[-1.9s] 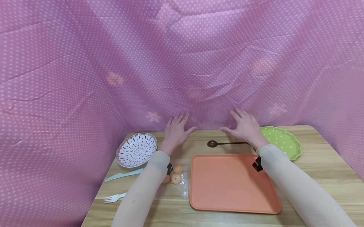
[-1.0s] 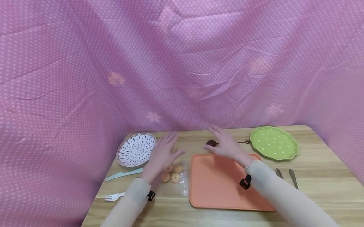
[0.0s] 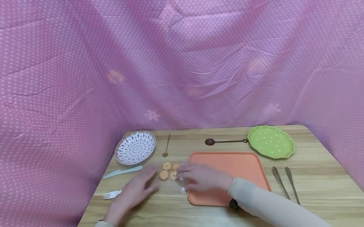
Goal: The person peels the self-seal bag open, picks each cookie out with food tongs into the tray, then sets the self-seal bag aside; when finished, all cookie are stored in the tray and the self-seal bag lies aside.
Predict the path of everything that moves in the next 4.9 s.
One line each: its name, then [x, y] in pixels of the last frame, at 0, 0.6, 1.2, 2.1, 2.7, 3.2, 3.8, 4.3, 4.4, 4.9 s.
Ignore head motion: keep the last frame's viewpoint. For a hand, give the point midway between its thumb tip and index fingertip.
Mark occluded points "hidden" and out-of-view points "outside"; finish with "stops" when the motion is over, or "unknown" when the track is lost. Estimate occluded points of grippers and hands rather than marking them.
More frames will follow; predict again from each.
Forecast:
right hand: [177, 181] [176, 190] [176, 190] [180, 185] [179, 172] [178, 170] [187, 169] [186, 170] [185, 169] [179, 169]

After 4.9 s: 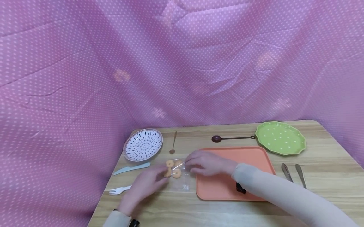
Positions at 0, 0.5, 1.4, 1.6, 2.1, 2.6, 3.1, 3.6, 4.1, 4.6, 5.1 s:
metal food tongs: [294, 174] [294, 174] [294, 174] [294, 174] [294, 174] [294, 174] [302, 185] [303, 183] [286, 166] [219, 164] [195, 169]
right hand: [185, 168] [183, 173] [189, 175] [189, 175] [194, 168] [283, 169] [299, 193] [300, 190] [284, 174] [222, 167] [200, 172]

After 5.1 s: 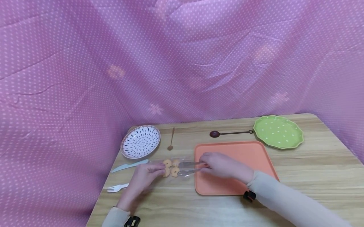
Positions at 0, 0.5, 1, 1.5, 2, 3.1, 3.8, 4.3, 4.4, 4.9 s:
metal food tongs: [192, 167] [187, 169] [188, 169] [224, 175] [228, 178] [186, 163] [185, 164] [207, 160] [214, 159] [226, 161]
flower-shaped butter cookie: [175, 172] [175, 172] [176, 171] [208, 178] [211, 181] stops
flower-shaped butter cookie: [176, 163] [176, 163] [176, 163] [176, 163] [176, 163] [176, 163] [174, 164] [192, 161] [198, 159] [210, 160]
right hand: [199, 169] [193, 171] [195, 170] [230, 175] [234, 178] [192, 166] [191, 167] [211, 163] [217, 162] [230, 164]

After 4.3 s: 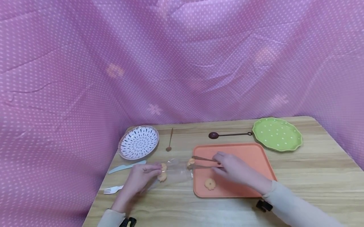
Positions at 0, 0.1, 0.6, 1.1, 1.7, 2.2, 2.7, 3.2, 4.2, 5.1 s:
metal food tongs: [207, 162] [214, 162] [226, 164] [213, 160] [179, 171] [174, 175] [174, 174] [216, 160] [246, 155] [182, 169]
flower-shaped butter cookie: [191, 163] [197, 161] [210, 162] stops
flower-shaped butter cookie: [162, 177] [162, 177] [162, 177] [162, 177] [162, 177] [162, 177] [162, 179] [199, 161] [230, 158] [230, 158]
right hand: [210, 165] [217, 164] [230, 166] [217, 164] [186, 171] [179, 173] [179, 173] [218, 162] [248, 157] [187, 170]

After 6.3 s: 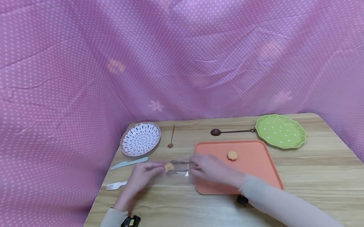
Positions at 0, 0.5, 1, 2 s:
metal food tongs: [182, 166] [244, 166] [259, 177] [308, 171]
flower-shaped butter cookie: [169, 167] [223, 164] [237, 171] [237, 173]
right hand: [187, 168] [247, 170] [264, 181] [310, 179]

